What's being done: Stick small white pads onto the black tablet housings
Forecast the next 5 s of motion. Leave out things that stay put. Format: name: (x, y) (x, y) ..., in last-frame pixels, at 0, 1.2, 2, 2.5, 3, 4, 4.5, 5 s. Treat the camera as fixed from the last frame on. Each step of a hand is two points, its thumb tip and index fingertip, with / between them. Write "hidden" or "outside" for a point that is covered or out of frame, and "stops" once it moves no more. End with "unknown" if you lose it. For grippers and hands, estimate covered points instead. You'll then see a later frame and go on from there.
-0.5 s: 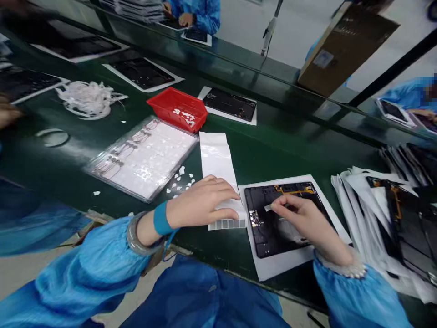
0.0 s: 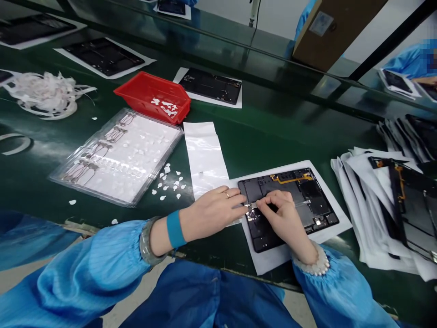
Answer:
left hand: (242, 213)/(243, 211) (247, 218)/(254, 207) (259, 217)/(254, 209) (258, 211)/(253, 206) (257, 210)/(255, 208) (250, 205)/(259, 207) (97, 162)/(107, 164) (74, 167)/(82, 166)
right hand: (258, 201)/(258, 209) (257, 202)/(258, 209) (279, 196)/(277, 203) stops

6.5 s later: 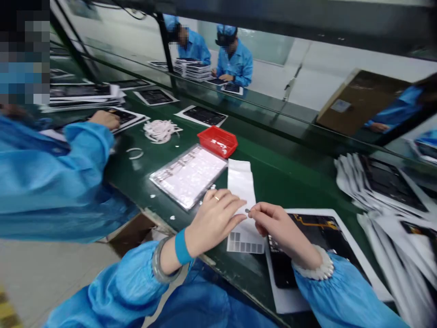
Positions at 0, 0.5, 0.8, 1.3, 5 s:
stack of tablet housings with foam sheets: (381, 187) (381, 187) (381, 187) (381, 187) outside
small white pad: (248, 212) (328, 275) (360, 277) (341, 278) hidden
left hand: (239, 208)/(242, 202) (310, 279)/(305, 262) (298, 280)/(300, 276) (302, 281)/(300, 274) outside
right hand: (247, 211)/(252, 223) (339, 273)/(335, 282) (366, 275)/(365, 283) (344, 274)/(345, 280) outside

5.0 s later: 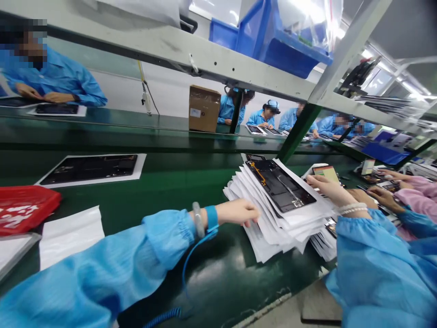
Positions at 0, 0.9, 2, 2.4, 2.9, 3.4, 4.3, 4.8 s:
black tablet housing on white foam sheet: (279, 184) (283, 182) (182, 215) (186, 224) (184, 238) (181, 238) stops
white backing sheet with grey pads: (72, 241) (72, 241) (72, 241) (72, 241) (72, 241) (72, 241) (37, 295) (41, 296)
stack of tablet housings with foam sheets: (281, 199) (225, 217) stops
left hand: (260, 216)/(261, 223) (275, 254)/(274, 258) (147, 263)/(161, 239) (157, 254)/(157, 230) (148, 229)/(155, 218) outside (73, 324)/outside outside
right hand: (305, 178)/(303, 184) (309, 174)/(311, 176) unknown

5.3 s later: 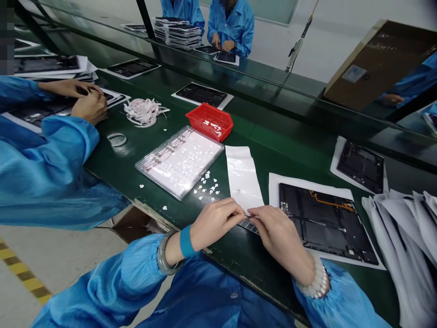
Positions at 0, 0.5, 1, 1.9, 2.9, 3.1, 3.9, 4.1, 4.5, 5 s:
white backing sheet with grey pads: (244, 187) (245, 188) (246, 189) (247, 190) (242, 196) stops
small grey adhesive pad: hidden hidden (251, 219) (258, 221) (285, 210) stops
left hand: (244, 215)/(242, 220) (245, 215)/(243, 224) (246, 213)/(237, 228) (247, 218)/(241, 229) (280, 217)/(276, 217) (278, 216)/(276, 216) (275, 217)/(283, 213) (275, 216)/(283, 213) (276, 219)/(284, 213) (279, 219)/(284, 212)
right hand: (254, 218)/(248, 213) (254, 219)/(250, 217) (256, 222)/(253, 222) (270, 221)/(265, 222) (290, 207)/(289, 214) (291, 207)/(289, 214) (290, 207)/(288, 215) (290, 207)/(288, 215) (290, 209)/(288, 215) (296, 210)/(299, 207)

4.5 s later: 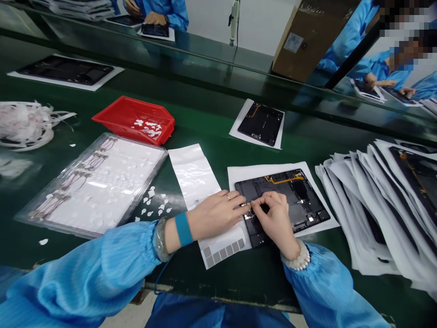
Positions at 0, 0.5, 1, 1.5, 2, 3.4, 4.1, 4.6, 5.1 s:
black tablet housing on white foam sheet: (261, 123) (261, 123) (261, 123) (261, 123) (261, 123) (367, 205) (290, 208) (291, 211) (291, 211)
left hand: (242, 217)/(249, 208) (244, 217)/(249, 207) (247, 212)/(248, 206) (247, 211)/(247, 202) (244, 186)/(244, 172) (282, 142)/(288, 137) (231, 189)/(226, 185) (210, 247)/(212, 243) (210, 240)/(209, 246)
right hand: (254, 201)/(254, 208) (260, 201)/(263, 196) (269, 200)/(269, 196) (268, 200)/(266, 199) (268, 201)/(266, 201) (332, 187)/(314, 182) (338, 227)/(331, 242) (231, 251)/(227, 251) (215, 240)/(207, 243)

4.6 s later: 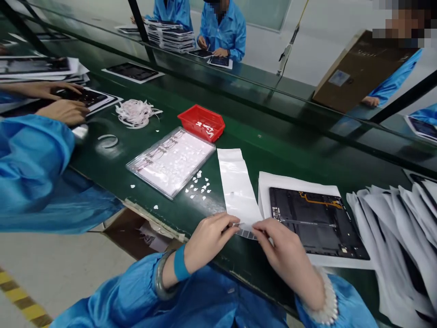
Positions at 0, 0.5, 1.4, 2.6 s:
left hand: (237, 226)/(239, 225) (238, 221)/(235, 227) (269, 212)/(276, 211) (269, 208)/(275, 209)
right hand: (258, 230)/(253, 232) (244, 221)/(236, 223) (285, 207)/(285, 216) (284, 206)/(283, 214)

